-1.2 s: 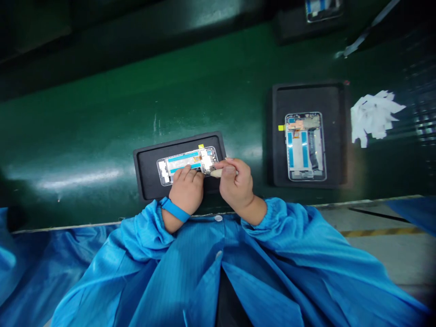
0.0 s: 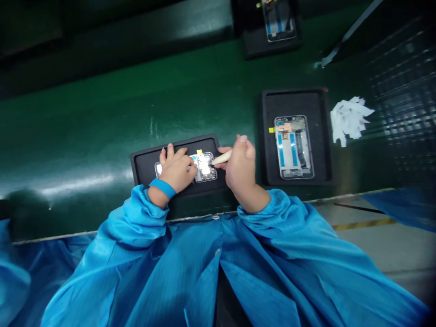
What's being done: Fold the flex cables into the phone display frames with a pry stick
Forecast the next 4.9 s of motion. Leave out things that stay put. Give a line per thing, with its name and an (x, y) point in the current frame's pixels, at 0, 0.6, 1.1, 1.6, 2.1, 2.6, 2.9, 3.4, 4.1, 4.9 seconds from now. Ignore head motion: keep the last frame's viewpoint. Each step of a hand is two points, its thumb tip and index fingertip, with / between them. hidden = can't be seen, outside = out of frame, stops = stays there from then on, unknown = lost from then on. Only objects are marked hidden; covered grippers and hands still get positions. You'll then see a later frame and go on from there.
cream pry stick: (223, 158) (207, 160) (202, 160) (207, 156) (211, 152) (207, 158) (204, 160) hidden hidden (213, 142)
left hand: (192, 166)/(191, 168) (195, 166)/(196, 162) (196, 167)/(198, 162) (195, 168)/(197, 163) (193, 166)/(196, 162) (193, 162)/(192, 162) (195, 167)/(195, 167) (197, 172)/(198, 166) (194, 174)/(195, 165) (140, 179)/(142, 187)
right hand: (243, 137)/(236, 135) (212, 150)/(210, 140) (207, 155)/(204, 146) (199, 154)/(194, 151) (222, 134)/(215, 130) (216, 138)/(213, 134) (209, 151)/(208, 142) (202, 155)/(197, 148) (191, 156)/(188, 156) (228, 117)/(219, 123)

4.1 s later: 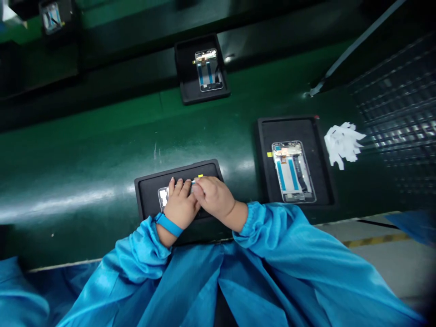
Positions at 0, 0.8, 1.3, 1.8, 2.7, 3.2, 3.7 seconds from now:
cream pry stick: hidden (215, 167) (213, 129) hidden hidden hidden (235, 236)
black foam tray: (180, 194) (179, 196) (115, 192) (38, 187) stops
phone display frame with flex cable: (187, 194) (184, 192) (119, 185) (39, 177) stops
black foam tray: (202, 69) (202, 69) (202, 69) (166, 67) (183, 200) (182, 195) (182, 195)
phone display frame with flex cable: (208, 70) (208, 70) (208, 70) (172, 67) (192, 198) stops
left hand: (198, 196)/(198, 187) (144, 202)/(146, 208) unknown
right hand: (195, 185)/(192, 183) (229, 146)/(221, 148) (204, 120)/(203, 122) (188, 103)/(193, 104) (214, 224)/(209, 214) (210, 220)/(209, 222) (214, 201)/(212, 205)

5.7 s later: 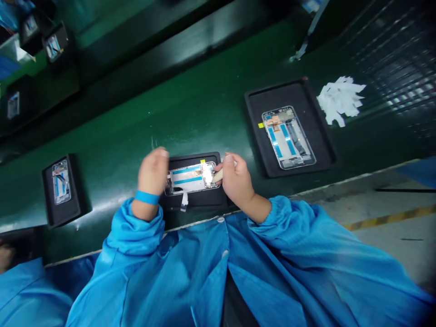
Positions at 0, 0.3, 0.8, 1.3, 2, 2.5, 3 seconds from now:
cream pry stick: (219, 175) (217, 176) (209, 171) (203, 170) (210, 165) (208, 168) (204, 170)
left hand: (165, 152)/(167, 146) (198, 175)/(199, 174) (197, 177)/(199, 173) (199, 178)/(201, 173) (194, 175)/(197, 173) (196, 171)/(198, 173) (205, 184)/(205, 178)
right hand: (224, 155)/(222, 155) (221, 157)/(219, 155) (212, 156)/(212, 152) (207, 166)/(206, 157) (217, 149)/(216, 146) (214, 156)/(213, 150) (209, 165)/(206, 156)

